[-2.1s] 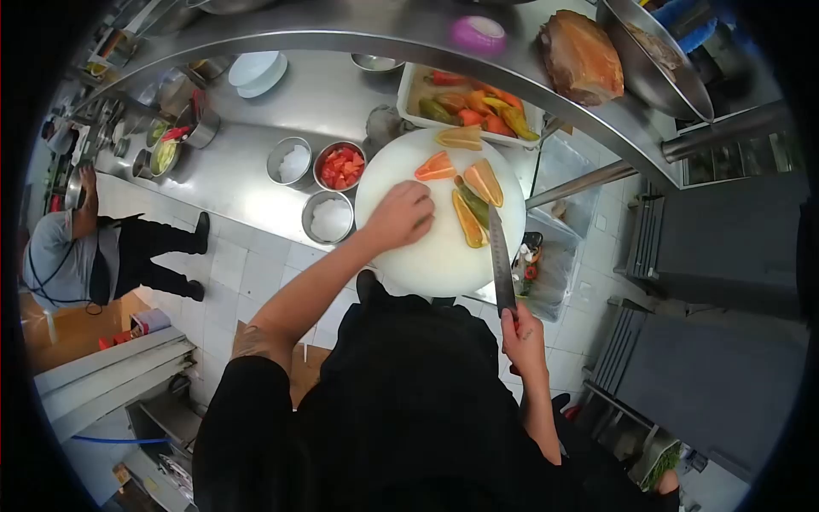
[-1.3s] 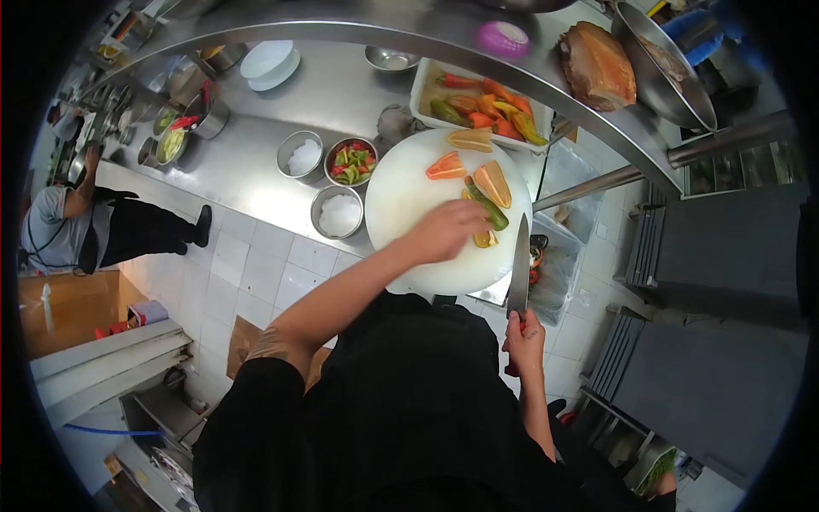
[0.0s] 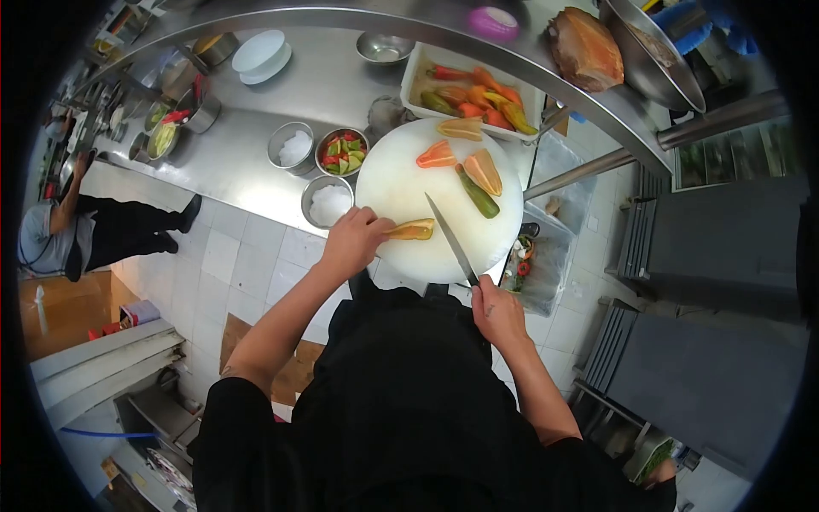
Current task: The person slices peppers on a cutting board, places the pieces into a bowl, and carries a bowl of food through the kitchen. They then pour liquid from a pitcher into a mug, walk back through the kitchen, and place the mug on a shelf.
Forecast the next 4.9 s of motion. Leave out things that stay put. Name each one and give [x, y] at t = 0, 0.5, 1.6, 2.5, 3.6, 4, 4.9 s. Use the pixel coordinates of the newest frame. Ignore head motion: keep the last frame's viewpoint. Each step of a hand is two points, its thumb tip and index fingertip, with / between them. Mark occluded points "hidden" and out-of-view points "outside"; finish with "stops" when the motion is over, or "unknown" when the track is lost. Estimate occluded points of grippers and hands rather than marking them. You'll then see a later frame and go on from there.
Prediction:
chef's knife with red handle: [456, 246] [426, 241] [417, 246] [404, 236] [406, 252] [479, 254] [412, 263]
long yellow pepper half: [411, 230] [381, 232] [386, 238] [387, 231] [390, 222] stops
left hand: [381, 240]/[390, 228] [358, 239]/[356, 233] [374, 259]/[370, 262] [378, 254]/[373, 257] [379, 249]/[373, 253] [403, 201]/[402, 197] [456, 206]/[462, 196]
right hand: [476, 290]/[483, 288] [458, 287]/[464, 287] [446, 292]/[454, 289] [435, 286]/[443, 283] [437, 292]/[446, 290] [500, 300]/[507, 304] [434, 288]/[442, 287]

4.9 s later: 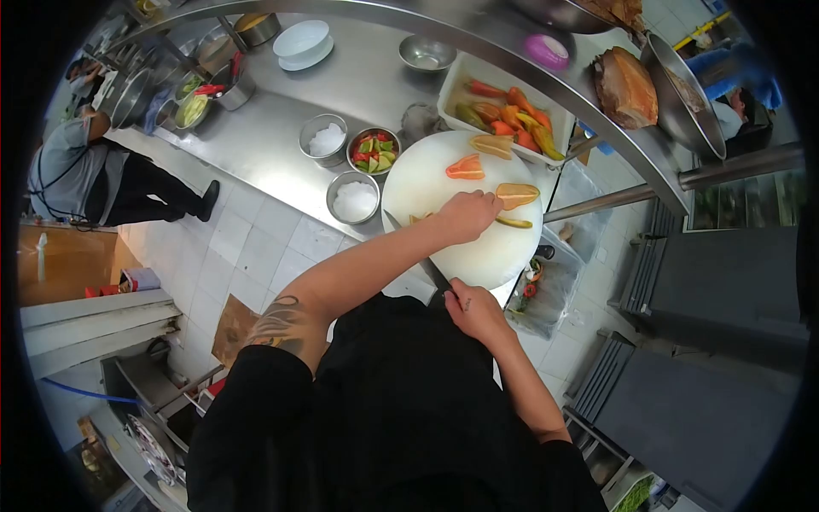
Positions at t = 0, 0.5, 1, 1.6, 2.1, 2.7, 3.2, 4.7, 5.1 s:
chef's knife with red handle: [430, 269] [464, 257] [457, 252] [443, 259] [438, 255] [439, 256] [438, 255] [436, 251] [430, 256]
long yellow pepper half: [417, 219] [459, 216] stops
long green pepper half: [512, 221] [398, 212] [410, 242] [411, 245] [413, 246] [409, 241] [408, 245] [411, 237] [426, 231]
left hand: [479, 220]/[486, 211] [383, 237]/[383, 216] [386, 239]/[386, 234] [386, 253]/[381, 252] [401, 270]/[393, 272] [385, 254]/[384, 249] [394, 265]/[391, 263] [400, 250]/[397, 246] [407, 251]/[401, 249]
right hand: [448, 296]/[456, 296] [481, 298]/[488, 298] [476, 297]/[483, 297] [471, 304]/[477, 302] [460, 301]/[467, 299] [468, 302]/[474, 298] [464, 302]/[470, 301] [462, 299]/[467, 296] [455, 301]/[462, 299]

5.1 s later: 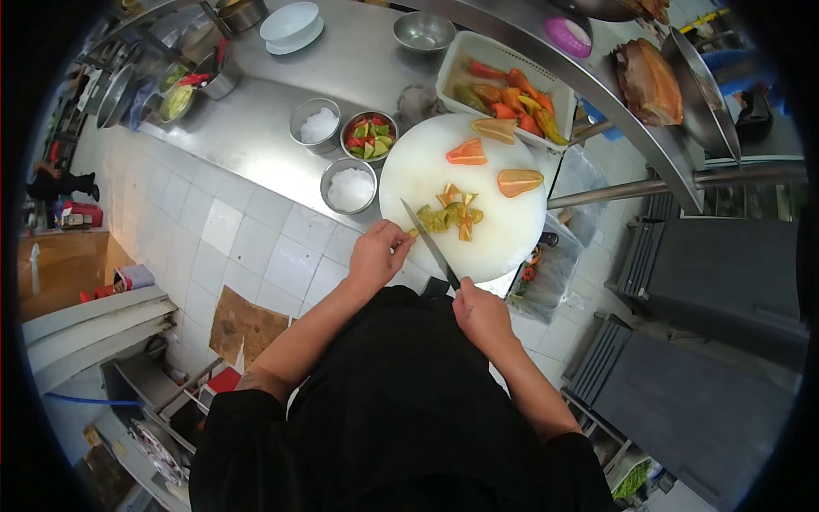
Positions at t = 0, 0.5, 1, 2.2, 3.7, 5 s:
chef's knife with red handle: [433, 247] [531, 253] [517, 266] [499, 255] [477, 242] [470, 245]
long yellow pepper half: [461, 210] [471, 229] hidden hidden hidden hidden
red-orange pepper piece: [467, 152] [467, 152] [467, 152] [450, 241] [458, 235] [459, 238]
left hand: [408, 242]/[402, 241] [478, 238]/[489, 208] [405, 133]/[404, 121] [452, 236]/[459, 227] [439, 247]/[459, 236] [434, 245]/[454, 238]
right hand: [459, 294]/[466, 291] [526, 303]/[528, 309] [516, 315]/[519, 321] [505, 311]/[511, 307] [497, 293]/[504, 290] [490, 294]/[496, 287]

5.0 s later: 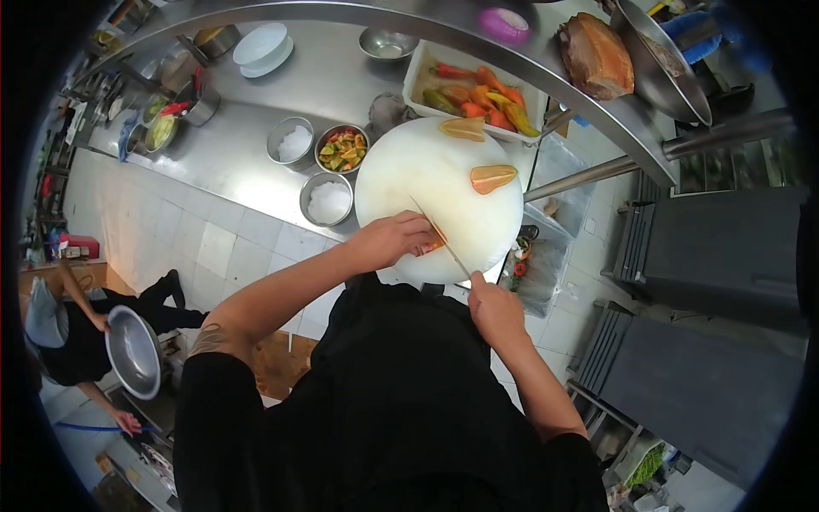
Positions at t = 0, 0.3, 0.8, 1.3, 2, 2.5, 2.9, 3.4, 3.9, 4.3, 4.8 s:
chef's knife with red handle: [447, 244] [446, 245] [439, 237] [432, 233] [435, 243] [423, 233] [430, 245] [423, 242] [418, 240] [423, 261] [443, 242]
red-orange pepper piece: [435, 239] [434, 237] [432, 234] [431, 231] [431, 228] [429, 229] [430, 229] [428, 228] [429, 229] [429, 229] [442, 221]
pale yellow pepper piece: [463, 129] [463, 129] [463, 129] [463, 129] [463, 129] [463, 129] [463, 129] [463, 129] [463, 129] [463, 129] [451, 159]
left hand: [411, 249]/[430, 240] [414, 248]/[432, 238] [409, 249]/[428, 240] [410, 249]/[424, 241] [413, 251]/[424, 245] [412, 252]/[421, 249] [414, 251]/[421, 250] [411, 254]/[416, 254] [412, 255]/[415, 252] [434, 171]/[437, 164] [435, 154]/[439, 152]
right hand: [471, 291]/[476, 284] [472, 293]/[478, 286] [465, 287]/[469, 281] [460, 283]/[465, 277] [461, 292]/[467, 286] [451, 284]/[456, 277] [457, 293]/[463, 287] [450, 290]/[456, 286] [446, 285]/[453, 283] [452, 297]/[458, 294] [465, 285]/[472, 282]

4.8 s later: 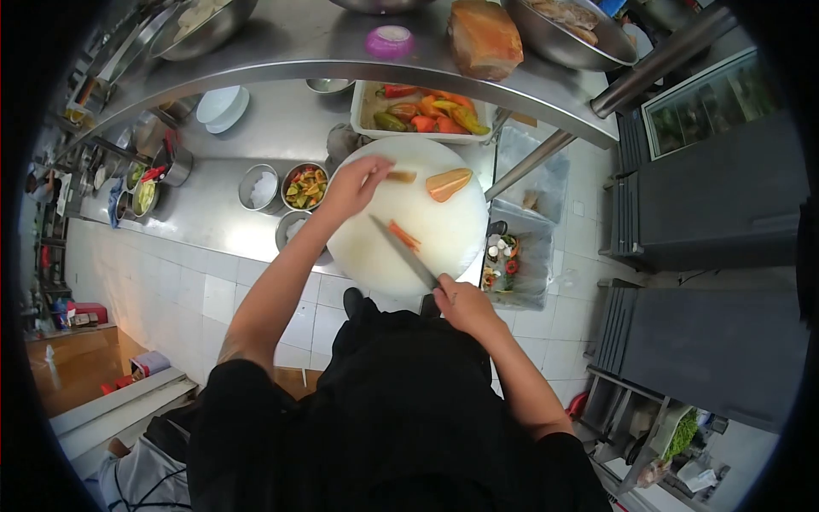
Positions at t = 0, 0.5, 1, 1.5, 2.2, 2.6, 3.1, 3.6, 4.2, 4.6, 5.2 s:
chef's knife with red handle: [409, 256] [421, 252] [415, 252] [412, 256] [403, 251] [396, 246] [395, 247] [404, 252] [399, 249] stops
pale yellow pepper piece: [399, 175] [392, 253] [400, 255] [400, 260] [400, 260] [400, 261] [400, 261] [406, 256] [408, 254] [411, 253] [416, 247]
left hand: [382, 174]/[385, 172] [382, 255]/[387, 246] [385, 273]/[395, 259] [383, 270]/[390, 260] [383, 270]/[389, 257] [384, 270]/[388, 258] [382, 270]/[385, 259] [388, 266]/[388, 255] [388, 264]/[385, 256] [387, 263]/[384, 255] [385, 253]/[382, 247]
right hand: [438, 293]/[445, 289] [444, 291]/[452, 287] [445, 298]/[451, 292] [441, 301]/[446, 294] [429, 299]/[436, 291] [417, 290]/[426, 286] [416, 290]/[424, 287] [435, 295]/[443, 290] [425, 297]/[431, 290] [420, 293]/[427, 289] [432, 290]/[436, 282]

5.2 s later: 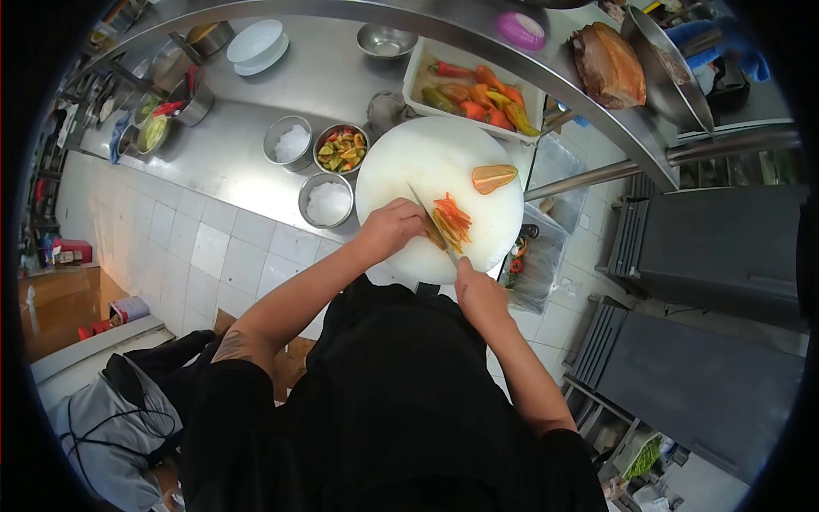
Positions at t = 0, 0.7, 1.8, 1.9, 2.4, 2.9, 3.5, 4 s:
chef's knife with red handle: [436, 230] [433, 228] [428, 226] [430, 230] [432, 234] [456, 248] [465, 279] [446, 251]
wide orange-yellow pepper half: [493, 178] [493, 178] [493, 178] [493, 178] [493, 178] [493, 178] [493, 178] [447, 172]
left hand: [422, 236]/[421, 229] [417, 229]/[416, 225] [409, 225]/[413, 223] [410, 225]/[414, 224] [409, 227]/[412, 225] [411, 245]/[418, 237] [464, 252]/[470, 225] [451, 180]/[450, 149]
right hand: [464, 282]/[469, 275] [453, 278]/[459, 272] [451, 273]/[456, 269] [456, 275]/[462, 271] [456, 279]/[463, 276] [470, 286]/[476, 268] [477, 314]/[479, 287] [470, 293]/[471, 282]

